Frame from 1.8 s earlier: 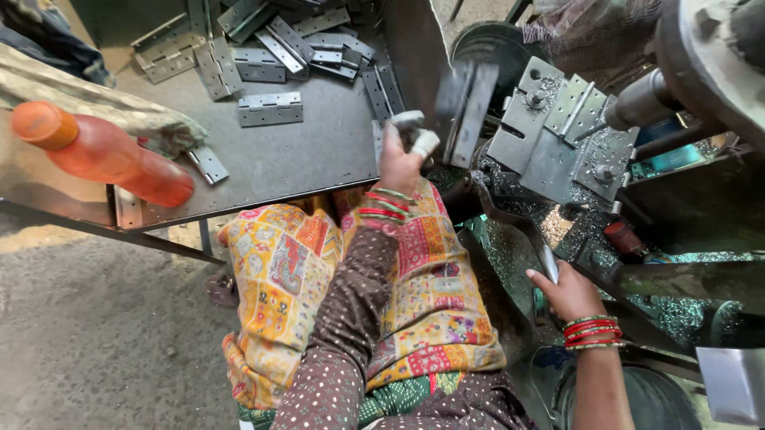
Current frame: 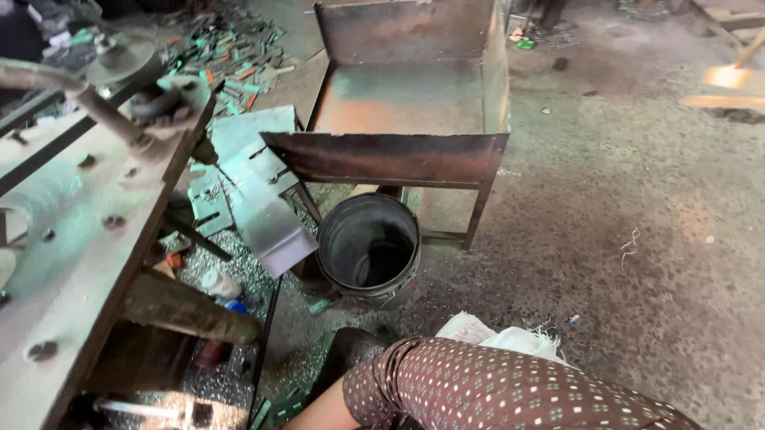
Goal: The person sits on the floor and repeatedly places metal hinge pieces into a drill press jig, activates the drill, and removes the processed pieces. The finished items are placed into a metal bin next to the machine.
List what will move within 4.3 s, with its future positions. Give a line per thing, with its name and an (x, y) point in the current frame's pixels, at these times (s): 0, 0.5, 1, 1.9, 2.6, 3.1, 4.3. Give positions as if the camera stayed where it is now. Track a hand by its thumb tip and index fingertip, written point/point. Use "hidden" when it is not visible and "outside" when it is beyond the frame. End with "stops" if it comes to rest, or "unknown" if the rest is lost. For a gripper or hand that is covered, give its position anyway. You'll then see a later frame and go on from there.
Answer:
right hand: outside outside outside outside/(288, 426) outside/(304, 413) outside/(296, 416) outside/(307, 423)

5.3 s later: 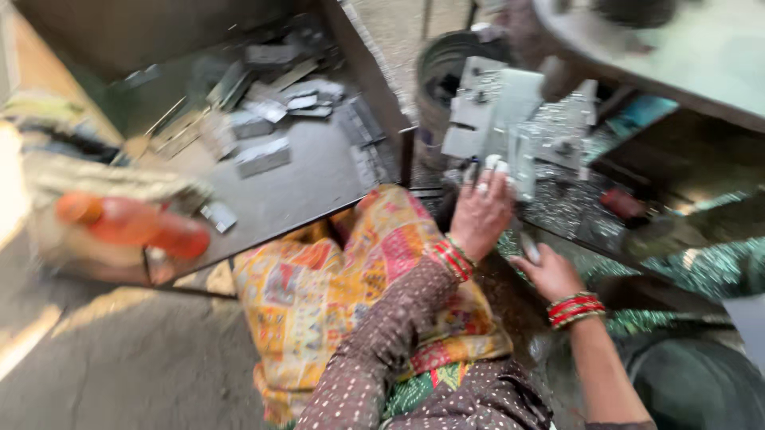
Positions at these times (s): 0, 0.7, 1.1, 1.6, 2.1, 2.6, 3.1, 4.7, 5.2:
steel butt hinge: (509, 162) (499, 156) (515, 177) (504, 171) (508, 157) (512, 142) (511, 128) (510, 113) (510, 113)
steel butt hinge: (263, 156) (263, 156) (263, 156) (263, 156) (263, 156) (263, 156) (263, 156) (263, 156) (286, 181)
metal drill press lever handle: (527, 245) (522, 249) (522, 249) (520, 249) (522, 246) (512, 261) (512, 262) (517, 255) hidden
left hand: (504, 196)/(504, 180) (499, 166)/(495, 148) (509, 184)/(499, 162) (502, 185)/(500, 175) (509, 176)/(500, 168) (503, 168)/(499, 155) (507, 150)/(503, 138) (399, 184)/(395, 169) (287, 184)/(276, 176)
right hand: (512, 256)/(535, 257) (509, 261)/(533, 262) (506, 261)/(531, 264) (507, 260)/(529, 263) (507, 258)/(532, 261) (502, 272)/(522, 273) (504, 272)/(527, 273) (505, 275)/(517, 278) (495, 244)/(515, 250)

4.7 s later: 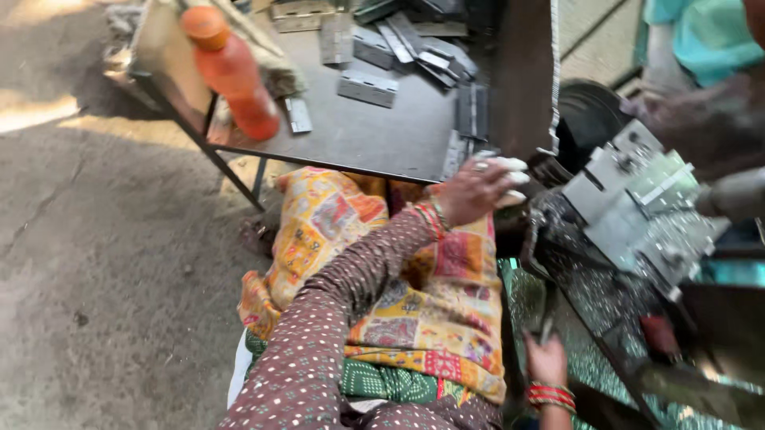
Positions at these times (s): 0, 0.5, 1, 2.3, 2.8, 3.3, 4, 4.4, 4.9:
steel butt hinge: (661, 185) (661, 185) (661, 185) (661, 185) (661, 185) (661, 185) (661, 185) (661, 185) (696, 197)
steel butt hinge: (367, 87) (377, 123) (426, 170) (429, 178) hidden hidden (622, 245) (632, 242) (635, 245)
metal drill press lever handle: (546, 322) hidden hidden hidden hidden hidden (559, 338) (569, 340) (538, 351)
left hand: (512, 200)/(519, 184) (384, 128)/(378, 114) (434, 175)/(433, 178) (419, 173)/(425, 164) (395, 159)/(398, 161) (441, 190)/(444, 190) (600, 299)/(622, 282) (613, 275)/(614, 255) (607, 269)/(613, 249)
right hand: (525, 332)/(531, 341) (539, 301)/(552, 317) (537, 299)/(550, 311) unknown

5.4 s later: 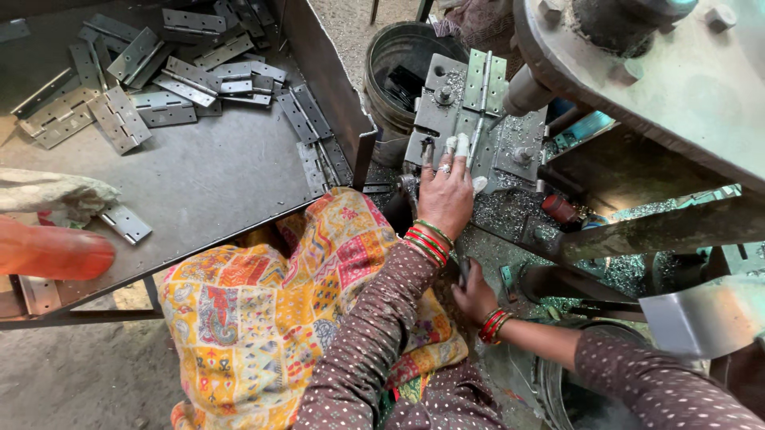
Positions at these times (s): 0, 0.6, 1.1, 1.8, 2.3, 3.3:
steel butt hinge: (476, 141) (471, 125) (471, 125) (468, 118) (474, 114) (481, 111)
left hand: (465, 183)/(459, 164) (463, 167)/(457, 152) (462, 167)/(456, 151) (463, 154)/(457, 148) (466, 159)/(460, 153) (465, 157)/(461, 146)

